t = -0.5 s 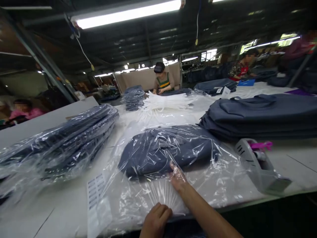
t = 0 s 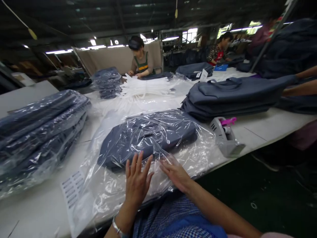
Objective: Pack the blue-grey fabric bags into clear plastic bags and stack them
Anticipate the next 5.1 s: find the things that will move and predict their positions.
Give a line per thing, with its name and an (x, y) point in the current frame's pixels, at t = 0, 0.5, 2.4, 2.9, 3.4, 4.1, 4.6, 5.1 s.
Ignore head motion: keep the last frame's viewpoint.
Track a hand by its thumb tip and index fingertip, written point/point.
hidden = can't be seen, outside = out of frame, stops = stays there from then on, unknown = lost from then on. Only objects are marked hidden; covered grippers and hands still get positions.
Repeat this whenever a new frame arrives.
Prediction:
clear plastic bag: (148, 153) (149, 154) (140, 158) stops
left hand: (151, 170)/(151, 157) (147, 179)/(156, 174) unknown
right hand: (166, 163)/(167, 154) (189, 168)/(187, 170) unknown

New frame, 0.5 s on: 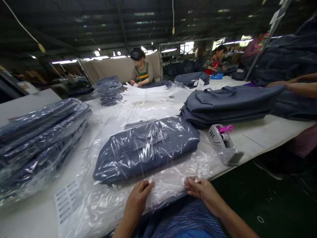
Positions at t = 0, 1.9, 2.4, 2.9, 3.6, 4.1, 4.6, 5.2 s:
clear plastic bag: (147, 163) (138, 166) stops

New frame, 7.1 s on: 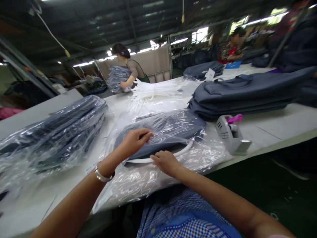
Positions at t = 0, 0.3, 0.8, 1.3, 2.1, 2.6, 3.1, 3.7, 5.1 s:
blue-grey fabric bag: (161, 133) (161, 133) (160, 135) (158, 134) (157, 134) (156, 134) (157, 133) (156, 134) (154, 133)
white foam strip: (162, 159) (169, 151) (169, 150) (168, 148) (168, 150) hidden hidden hidden hidden
left hand: (154, 136)/(152, 140) (155, 154)/(159, 140) (153, 155)/(157, 141) (154, 152)/(156, 142) (152, 157)/(157, 146) (163, 173)/(171, 165) (135, 147)/(132, 139) (135, 167)/(144, 160) (136, 182)/(142, 175)
right hand: (154, 164)/(153, 160) (155, 159)/(154, 156) (158, 156)/(155, 153) (174, 151)/(172, 155) (164, 150)/(167, 152) (170, 144)/(165, 138) (179, 141)/(178, 130) (193, 149)/(183, 146) (205, 164)/(196, 155)

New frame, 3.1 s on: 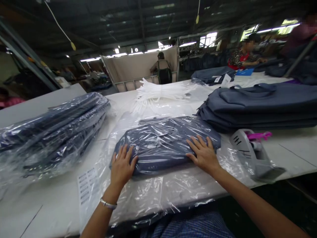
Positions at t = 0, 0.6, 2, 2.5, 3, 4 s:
clear plastic bag: (165, 160) (162, 158) (162, 160) (159, 161) (159, 150) (161, 148)
left hand: (137, 157)/(134, 147) (134, 180)/(145, 173) (135, 200)/(142, 190) (130, 190)/(138, 181) (131, 169)/(134, 180) (126, 162)/(125, 167)
right hand: (188, 154)/(187, 141) (205, 166)/(194, 161) (219, 187)/(208, 174) (223, 168)/(216, 164) (215, 154)/(218, 161) (220, 145)/(221, 148)

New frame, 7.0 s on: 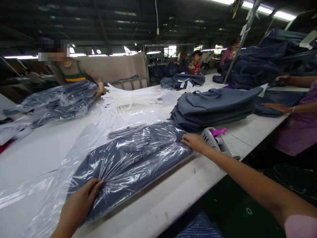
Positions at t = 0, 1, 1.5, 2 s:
clear plastic bag: (133, 165) (137, 161) (128, 164) (126, 164)
left hand: (102, 183)/(102, 185) (122, 196)/(123, 183) (118, 198)/(122, 184) (118, 196)/(122, 184)
right hand: (182, 141)/(184, 142) (182, 141)/(184, 141) (187, 132)/(185, 131) (202, 143)/(200, 136)

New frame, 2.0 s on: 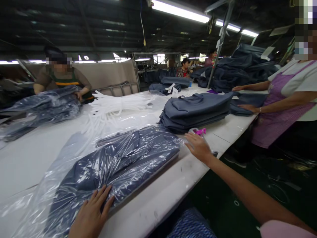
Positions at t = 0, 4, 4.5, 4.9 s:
clear plastic bag: (115, 171) hidden hidden (134, 160)
piece of clear tape: hidden (218, 149) (215, 163) (168, 175)
right hand: (187, 143)/(185, 137) (223, 148)/(219, 149) (217, 161)/(215, 161) unknown

